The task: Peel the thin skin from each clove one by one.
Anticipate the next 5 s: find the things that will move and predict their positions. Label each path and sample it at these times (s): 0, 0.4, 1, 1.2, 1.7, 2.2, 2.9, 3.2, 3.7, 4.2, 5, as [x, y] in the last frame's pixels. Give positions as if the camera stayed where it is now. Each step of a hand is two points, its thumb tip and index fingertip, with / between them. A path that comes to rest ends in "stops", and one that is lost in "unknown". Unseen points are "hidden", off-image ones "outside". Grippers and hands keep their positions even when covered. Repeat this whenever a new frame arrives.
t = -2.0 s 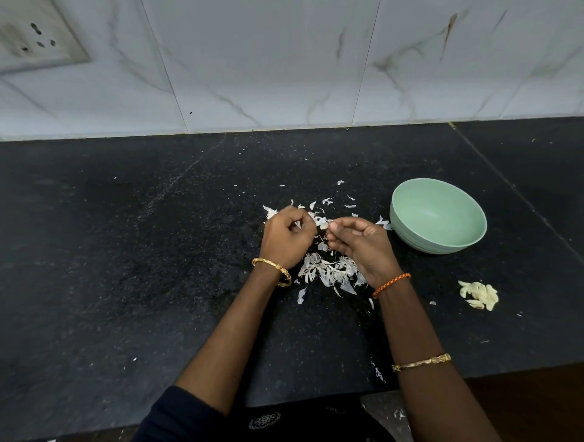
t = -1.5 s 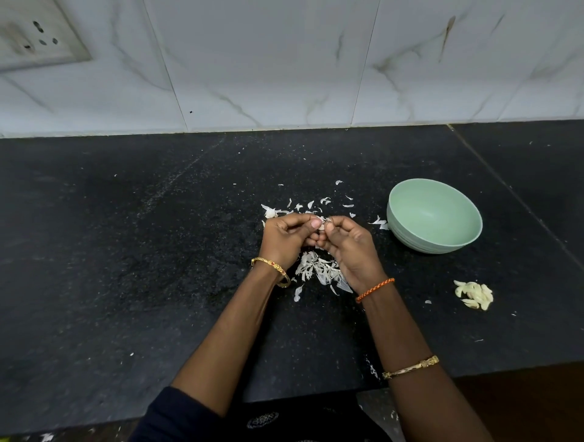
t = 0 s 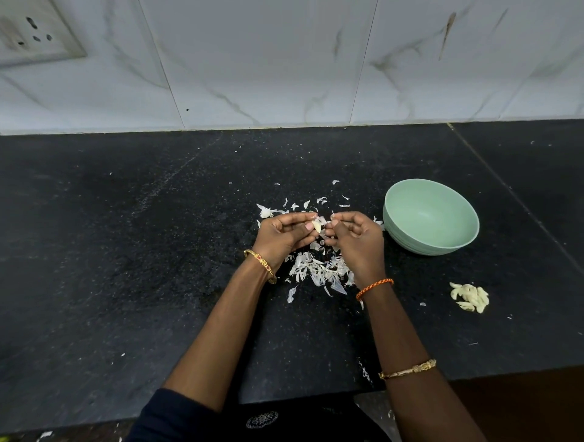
single garlic clove: [317, 226] [316, 232] [325, 230] [325, 229] [330, 218] [325, 222] [328, 225] [324, 224] [328, 234] [324, 236] [323, 245]
left hand: [312, 228]/[314, 216] [308, 231]/[307, 212] [319, 228]/[313, 203] [321, 228]/[309, 205] [315, 216]/[314, 210] [322, 225]/[324, 223] [326, 227]/[327, 226] [319, 225]/[322, 227] [332, 236]/[325, 242] [318, 240]/[317, 245] [325, 253]/[321, 252]
right hand: [334, 222]/[332, 218] [321, 221]/[322, 217] [337, 214]/[338, 213] [328, 228]/[329, 226] [331, 226]/[330, 218] [328, 227]/[328, 219] [330, 232]/[332, 225] [326, 232]/[326, 224] [328, 235]/[323, 229] [329, 240]/[322, 231] [327, 245]/[325, 241]

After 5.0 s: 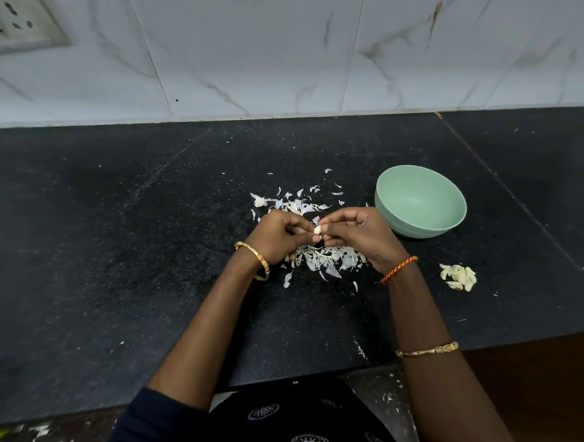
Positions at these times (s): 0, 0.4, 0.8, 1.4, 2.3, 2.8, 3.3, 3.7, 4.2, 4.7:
single garlic clove: [318, 230] [318, 229] [322, 236] [336, 230] hidden hidden hidden hidden hidden hidden
heap of papery garlic skins: [319, 255] [319, 255] [319, 255] [319, 255] [319, 255] [319, 255] [321, 233] [318, 229] [308, 231] [302, 241]
left hand: [319, 238]/[316, 237] [312, 235]/[314, 240] [321, 241]/[312, 245] [295, 230]/[290, 233] [409, 259]/[408, 259] [432, 269]/[431, 265] [305, 248]/[308, 248] [292, 218]/[297, 219] [284, 197]/[285, 200] [281, 218]/[288, 217]
right hand: [321, 230]/[320, 226] [324, 230]/[321, 230] [326, 237]/[323, 234] [336, 230]/[330, 229] [483, 267]/[467, 253] [454, 268]/[448, 253] [339, 253]/[323, 239] [327, 220]/[327, 219] [311, 203]/[318, 193] [309, 218]/[303, 219]

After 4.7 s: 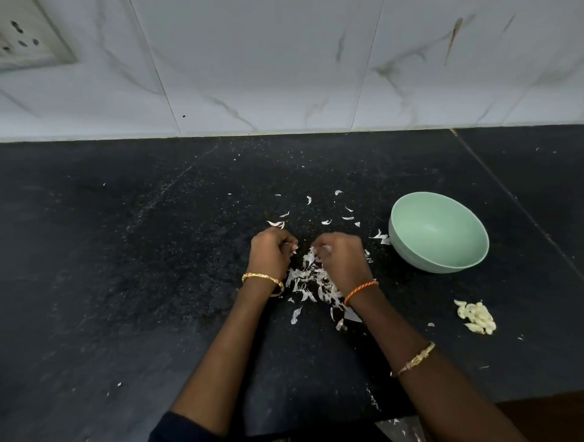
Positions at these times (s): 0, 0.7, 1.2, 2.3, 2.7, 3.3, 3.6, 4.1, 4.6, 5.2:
bunch of peeled garlic cloves: [476, 316] [476, 316] [476, 316] [476, 316] [476, 316] [476, 316] [476, 316] [476, 316] [474, 311] [502, 290]
heap of papery garlic skins: [310, 272] [306, 272] [315, 278] [317, 268] [325, 269] [312, 259] [315, 261] [329, 268] stops
left hand: [289, 245]/[296, 244] [302, 237]/[309, 239] [284, 241]/[286, 239] [303, 255]/[308, 251] [318, 310]/[284, 257] [306, 264]/[304, 255] [303, 262]/[303, 243] [317, 252]/[311, 267] [439, 305]/[442, 294] [433, 310]/[434, 299]
right hand: [319, 246]/[312, 246] [294, 288]/[296, 245] [319, 255]/[317, 250] [332, 263]/[322, 259] [345, 333]/[359, 277] [321, 258]/[318, 252] [333, 254]/[316, 246] [334, 246]/[329, 240] [459, 310]/[466, 292] [449, 312]/[466, 315]

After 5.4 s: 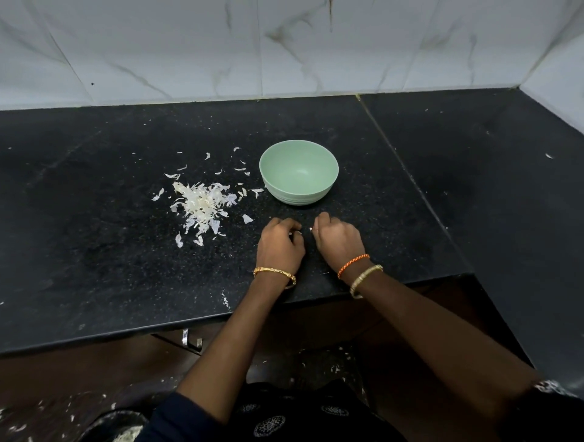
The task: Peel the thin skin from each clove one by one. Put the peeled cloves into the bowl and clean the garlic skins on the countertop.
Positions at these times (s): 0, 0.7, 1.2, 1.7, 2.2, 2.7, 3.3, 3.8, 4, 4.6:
bunch of peeled garlic cloves: [343, 202] [359, 167] [297, 181] stops
heap of papery garlic skins: [202, 203] [202, 203] [199, 195] [210, 193] [208, 207] [212, 206] [197, 210] [203, 213] [213, 211] [207, 212]
left hand: [294, 232]/[299, 225] [288, 218]/[285, 230] [231, 197]/[231, 196] [213, 182]/[210, 177] [179, 167]/[147, 161] [187, 137]/[180, 133] [186, 181]/[201, 176] [186, 193]/[188, 186] [198, 200]/[204, 194] [191, 182]/[194, 179]
right hand: [319, 236]/[327, 232] [335, 149]/[347, 154] [303, 148]/[293, 156] [293, 132]/[282, 128] [238, 173]/[284, 170] [220, 143]/[241, 137] [199, 193]/[191, 185] [290, 214]/[309, 215] [229, 238]/[290, 220] [181, 233]/[230, 183]

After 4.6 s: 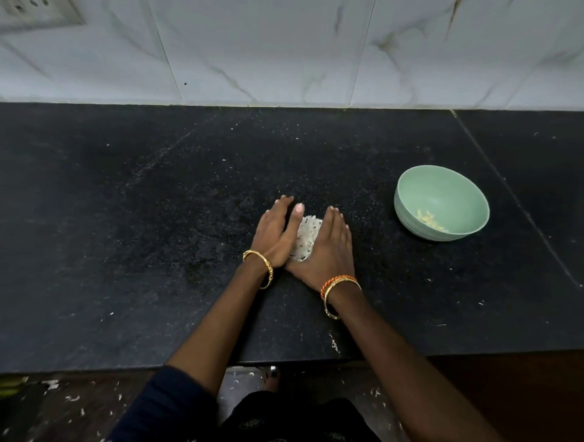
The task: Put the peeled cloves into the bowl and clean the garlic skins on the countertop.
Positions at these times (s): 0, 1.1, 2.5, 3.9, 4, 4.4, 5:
heap of papery garlic skins: [308, 236] [312, 250] hidden [301, 246] [298, 245] [285, 234] [284, 245]
left hand: [300, 205]/[292, 197] [300, 223]/[306, 211] [328, 233]/[307, 218] [291, 244]/[306, 236] [287, 238]/[304, 233] [289, 219]/[300, 221] [285, 222]/[280, 228]
right hand: [279, 256]/[332, 206] [302, 257]/[297, 224] [278, 289]/[288, 231] [286, 241]/[289, 235] [286, 240]/[287, 229] [289, 211]/[284, 211] [309, 202]/[291, 207]

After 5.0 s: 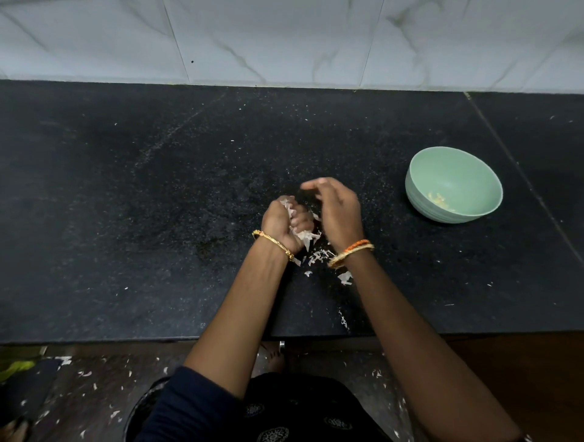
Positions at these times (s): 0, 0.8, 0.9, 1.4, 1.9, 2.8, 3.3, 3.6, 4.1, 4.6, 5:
heap of papery garlic skins: [296, 223] [276, 268] [277, 272] [298, 280] [290, 284] [303, 329] [323, 388] hidden hidden hidden [327, 357]
small garlic skin scraps: [328, 262] [280, 230] [285, 235] [321, 266] [321, 266] [316, 264] [315, 277] [328, 307] [327, 308] [328, 321] [329, 340]
left hand: [295, 202]/[291, 207] [270, 238]/[259, 261] [269, 242]/[259, 265] [284, 256]/[284, 272] [283, 269]/[287, 284] [308, 301]/[298, 321] [342, 361]/[325, 380] unknown
right hand: [321, 181]/[302, 187] [283, 237]/[281, 209] [294, 248]/[281, 230] [326, 294]/[319, 282] [305, 298]/[294, 288] [333, 246]/[323, 252] [316, 278]/[298, 261] [346, 286]/[322, 275] [318, 284]/[295, 285] [317, 294]/[299, 315] [318, 314]/[303, 335]

